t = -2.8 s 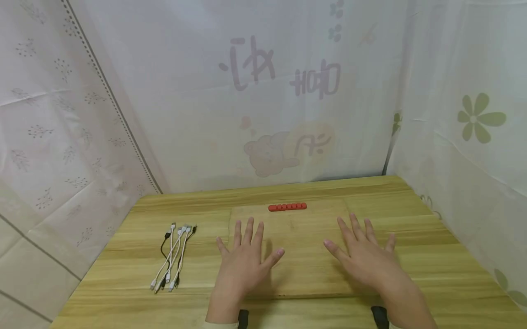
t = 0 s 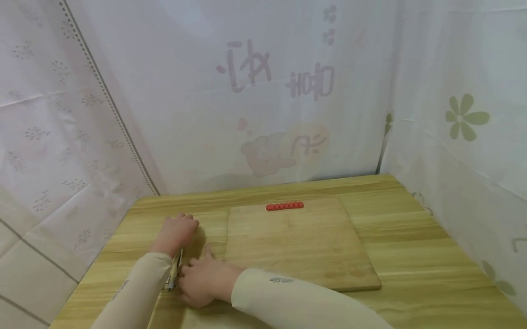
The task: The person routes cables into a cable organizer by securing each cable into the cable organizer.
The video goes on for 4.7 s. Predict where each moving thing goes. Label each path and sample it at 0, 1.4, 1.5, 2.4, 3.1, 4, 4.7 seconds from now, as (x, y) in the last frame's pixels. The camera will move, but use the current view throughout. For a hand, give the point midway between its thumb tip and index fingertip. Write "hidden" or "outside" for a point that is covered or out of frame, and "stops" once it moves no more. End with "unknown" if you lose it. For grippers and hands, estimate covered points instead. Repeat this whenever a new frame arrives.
short black cable: (181, 255) (187, 255) (186, 255) (200, 230) (227, 225) (263, 218) (275, 220)
left hand: (203, 230) (205, 228) (205, 228) (208, 210) (232, 198) (273, 189) (282, 194)
right hand: (186, 292) (193, 296) (191, 294) (214, 273) (242, 254) (278, 252) (287, 247)

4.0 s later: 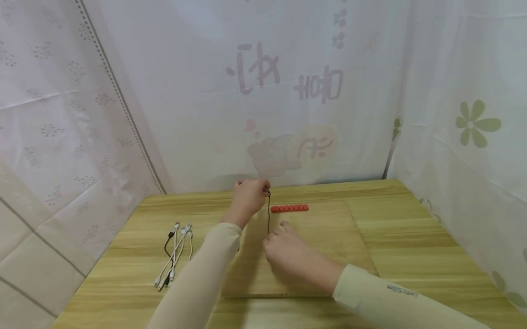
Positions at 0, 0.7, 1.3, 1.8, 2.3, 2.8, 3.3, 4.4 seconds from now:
short black cable: (268, 219) (280, 222) stops
left hand: (278, 191) (288, 196) (288, 199) (287, 200) (286, 202) (286, 202) (287, 200) (280, 198)
right hand: (282, 254) (291, 249) (293, 246) (297, 252) (295, 254) (296, 254) (297, 252) (291, 248)

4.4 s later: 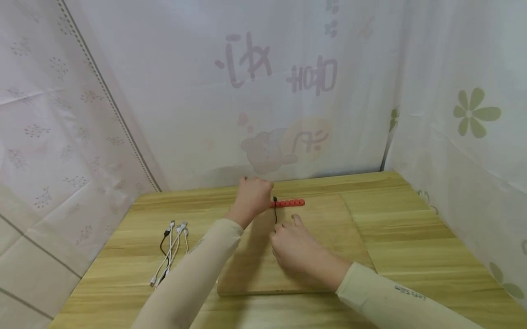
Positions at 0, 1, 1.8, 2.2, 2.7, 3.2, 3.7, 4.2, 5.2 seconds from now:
short white cable: (187, 249) (187, 249) (187, 249) (183, 257) (183, 258) (188, 258) (188, 259) (190, 256) (211, 233)
left hand: (275, 194) (251, 200) (202, 222) (198, 229) (196, 230) (198, 236) (201, 232) (202, 228) (222, 205)
right hand: (286, 245) (262, 245) (207, 275) (190, 289) (187, 296) (193, 298) (199, 303) (200, 297) (225, 279)

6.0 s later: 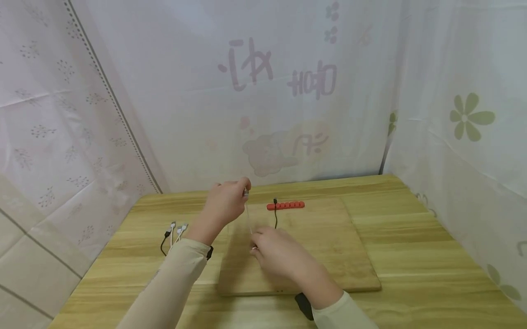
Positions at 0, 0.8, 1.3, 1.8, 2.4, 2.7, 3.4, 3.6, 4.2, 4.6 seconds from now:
short white cable: (249, 218) (277, 219) (280, 218) (283, 218) (282, 220) stops
left hand: (258, 194) (282, 194) (288, 194) (290, 196) stops
right hand: (261, 253) (290, 249) (292, 246) (292, 245) (292, 249) (291, 250) (293, 251) (293, 252) (294, 254) (294, 256)

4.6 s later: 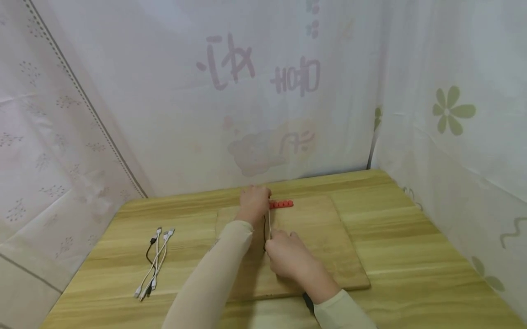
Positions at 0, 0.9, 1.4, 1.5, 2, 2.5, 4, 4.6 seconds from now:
left hand: (278, 199) (277, 210) (268, 226) (265, 227) (261, 223) (253, 221) (184, 227) (174, 232)
right hand: (282, 259) (283, 256) (284, 252) (283, 252) (280, 251) (278, 253) (211, 292) (206, 300)

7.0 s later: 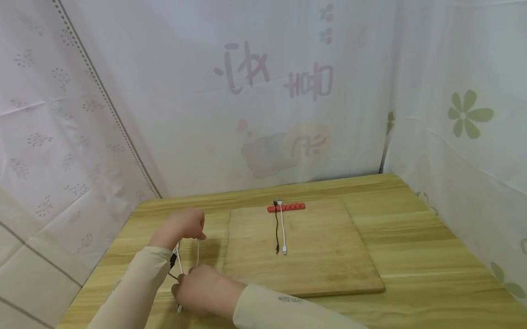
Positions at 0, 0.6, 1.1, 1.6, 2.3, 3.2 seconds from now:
short white cable: (198, 256) (203, 248) (227, 230) (252, 225) (277, 219) (288, 221)
left hand: (210, 237) (216, 223) (232, 202) (254, 199) (286, 192) (294, 197)
right hand: (194, 300) (213, 285) (232, 273) (257, 262) (287, 253) (303, 249)

